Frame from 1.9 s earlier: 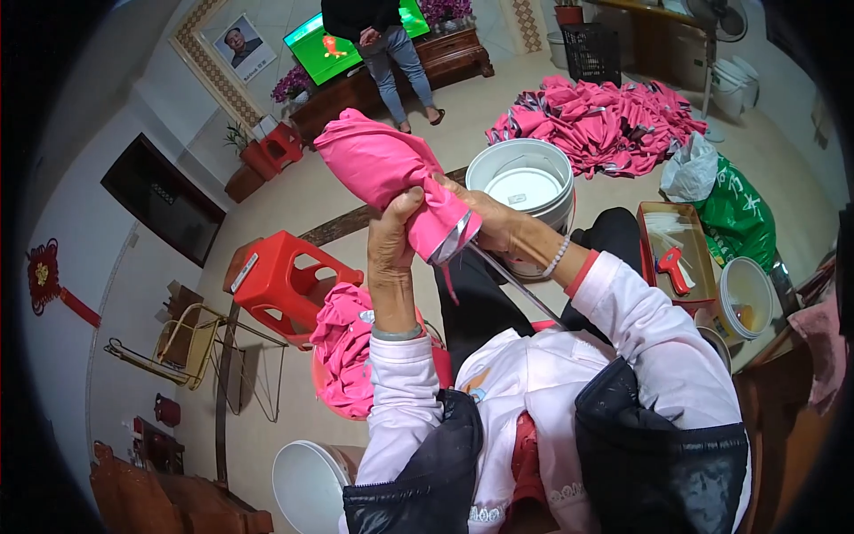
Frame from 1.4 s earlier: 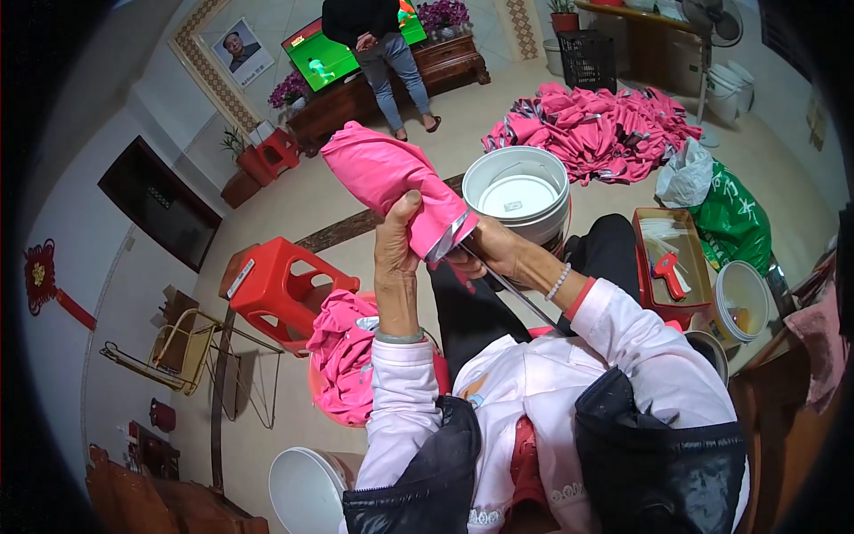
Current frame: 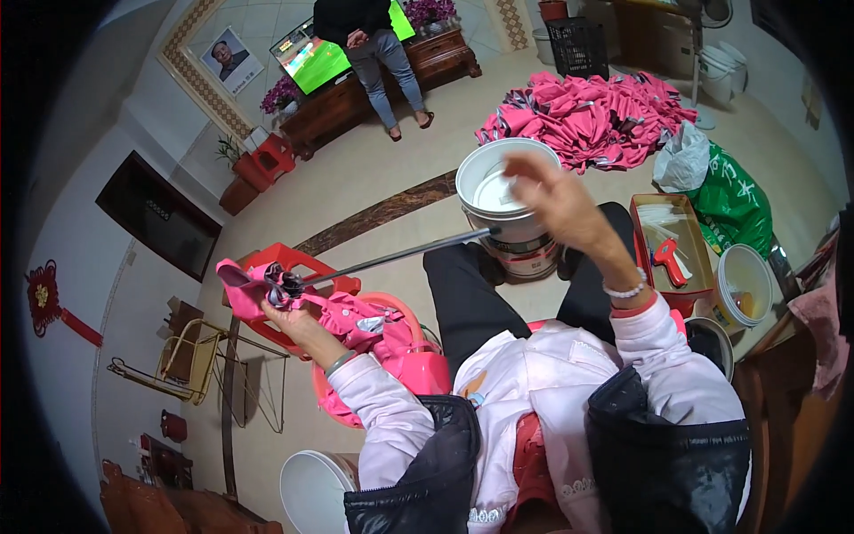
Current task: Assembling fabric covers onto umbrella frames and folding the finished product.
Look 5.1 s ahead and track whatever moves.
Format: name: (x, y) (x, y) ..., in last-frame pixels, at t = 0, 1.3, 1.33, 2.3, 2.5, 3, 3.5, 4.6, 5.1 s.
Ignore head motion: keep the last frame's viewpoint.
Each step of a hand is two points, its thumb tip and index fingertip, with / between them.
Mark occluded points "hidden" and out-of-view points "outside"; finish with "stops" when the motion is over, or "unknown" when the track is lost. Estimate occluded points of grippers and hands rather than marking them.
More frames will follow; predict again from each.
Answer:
pink folding umbrella: (264, 290) (233, 265) (231, 270) (369, 178) (401, 168) (464, 186) (531, 270) hidden hidden
left hand: (261, 289)/(268, 278) (309, 254)/(269, 253) (308, 256)/(268, 255) (393, 239)/(403, 204) (428, 219)/(438, 192) (489, 215)/(486, 213) (524, 272)/(509, 274) (501, 248)/(500, 252) (442, 254)/(439, 256)
right hand: (519, 189)/(508, 168) (513, 155)/(489, 160) (513, 152)/(488, 160) (401, 290)/(395, 244) (421, 236)/(418, 204) (477, 212)/(489, 182) (524, 258)/(513, 264) (592, 227)/(596, 214) (592, 229)/(596, 215)

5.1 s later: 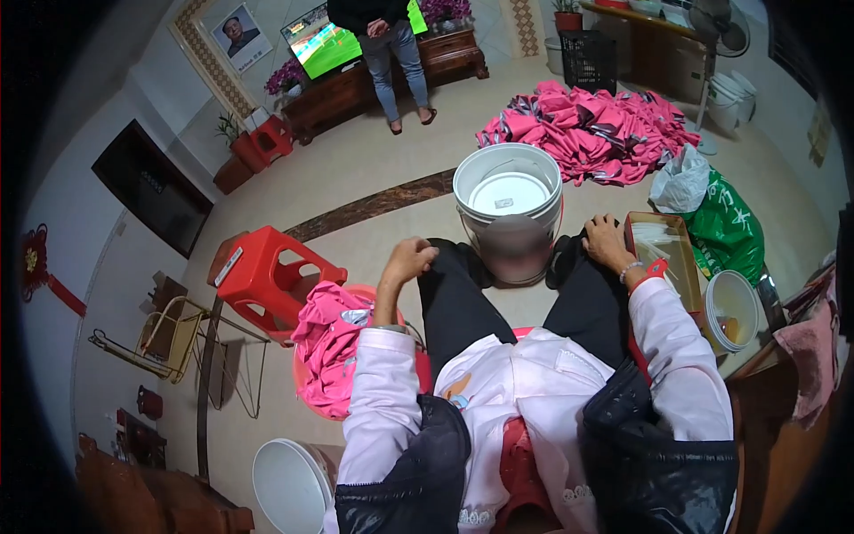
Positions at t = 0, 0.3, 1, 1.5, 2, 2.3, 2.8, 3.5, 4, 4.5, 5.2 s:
pink folding umbrella with silver lining: hidden hidden (321, 312) (321, 312) (321, 312) (329, 304) (314, 312) (279, 292) (393, 241) (528, 190) (512, 204)
left hand: (434, 252)/(430, 254) (354, 279)/(350, 280) (321, 334)/(323, 344) (351, 325)/(329, 309) (380, 343)/(373, 332) (325, 297)/(310, 287) (278, 307)/(277, 304) (143, 203)/(144, 197) unknown
right hand: (585, 242)/(590, 229) (588, 241)/(592, 230) (600, 232)/(603, 219) (601, 231)/(604, 219) (602, 233)/(605, 223) (607, 234)/(609, 226) (605, 233)/(606, 224) (566, 244)/(565, 231) (444, 264)/(437, 240) (540, 199)/(546, 168) (563, 220)/(544, 215)

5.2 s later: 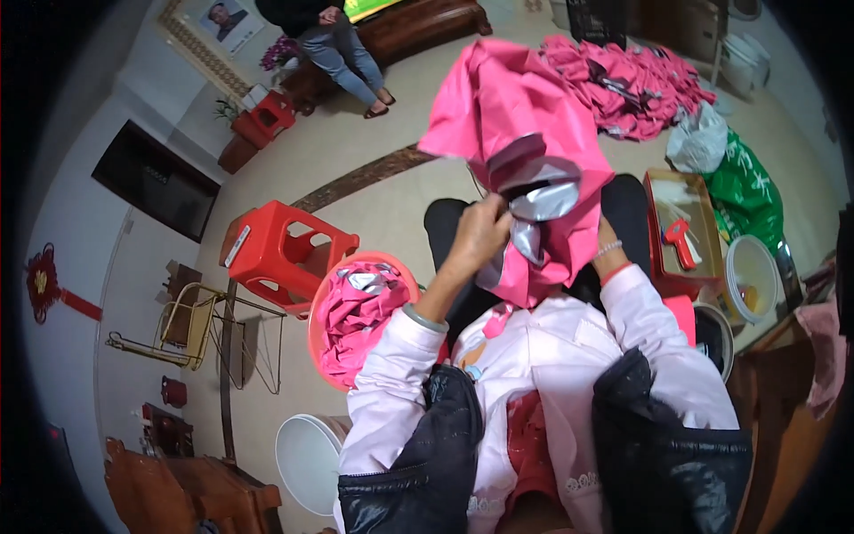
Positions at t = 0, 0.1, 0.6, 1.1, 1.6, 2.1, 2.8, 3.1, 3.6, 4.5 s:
pink folding umbrella with silver lining: (523, 160) (516, 174) (524, 187) (600, 161) (597, 111) (538, 86) outside outside outside outside
left hand: (509, 211)/(501, 212) (501, 221)/(497, 221) (516, 225)/(514, 222) (464, 293)/(455, 293) (505, 252)/(518, 256) (487, 231)/(488, 233) (521, 217)/(538, 218) (534, 219)/(550, 210) (528, 231)/(552, 227) (573, 257)/(603, 260)
right hand: (578, 176)/(558, 171) (574, 169)/(554, 170) (575, 144)/(561, 146) (651, 123)/(641, 120) (647, 112)/(635, 104) (536, 107)/(530, 107) (571, 60)/(551, 69) (534, 11)/(531, 21) outside outside

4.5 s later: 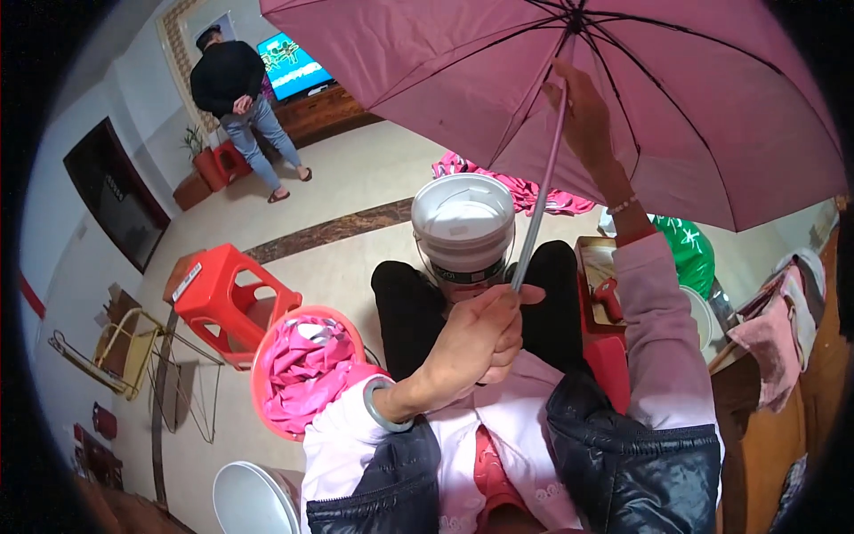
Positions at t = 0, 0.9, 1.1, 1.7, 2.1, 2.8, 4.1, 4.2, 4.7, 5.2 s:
pink folding umbrella with silver lining: (574, 27) (461, 174) (463, 188) (473, 188) (480, 186) (477, 184) (478, 191) (476, 194) (465, 226) (464, 197)
left hand: (513, 295)/(538, 300) (431, 296)/(442, 300) (434, 292)/(441, 298) (465, 314)/(464, 330) (474, 320)/(467, 310) (405, 290)/(403, 291) (471, 298)/(463, 298) (471, 304)/(463, 304) (470, 305)/(455, 303) (504, 328)/(495, 321)
right hand: (552, 83)/(558, 63) (452, 272)/(446, 257) (483, 323)/(485, 312) (488, 316)/(491, 312) (487, 315)/(491, 313) (576, 272)/(577, 270) (506, 320)/(510, 313) (506, 321)/(509, 312) (514, 313)/(517, 307) (525, 311)/(528, 306)

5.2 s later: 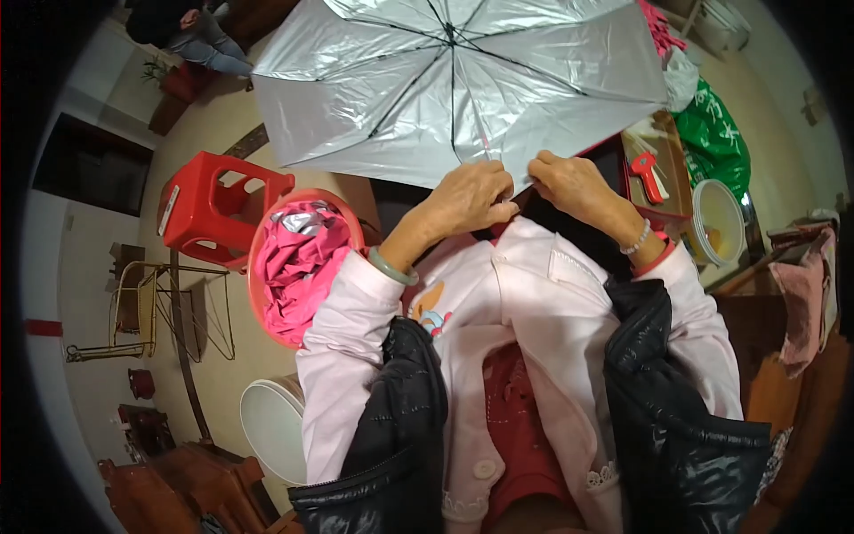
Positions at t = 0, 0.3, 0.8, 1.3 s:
left hand: (511, 207)/(500, 197) (439, 181)/(434, 177) (416, 167)/(414, 156) (462, 180)/(462, 177)
right hand: (538, 185)/(541, 180) (602, 143)/(606, 133) (556, 164)/(561, 163) (563, 145)/(569, 142)

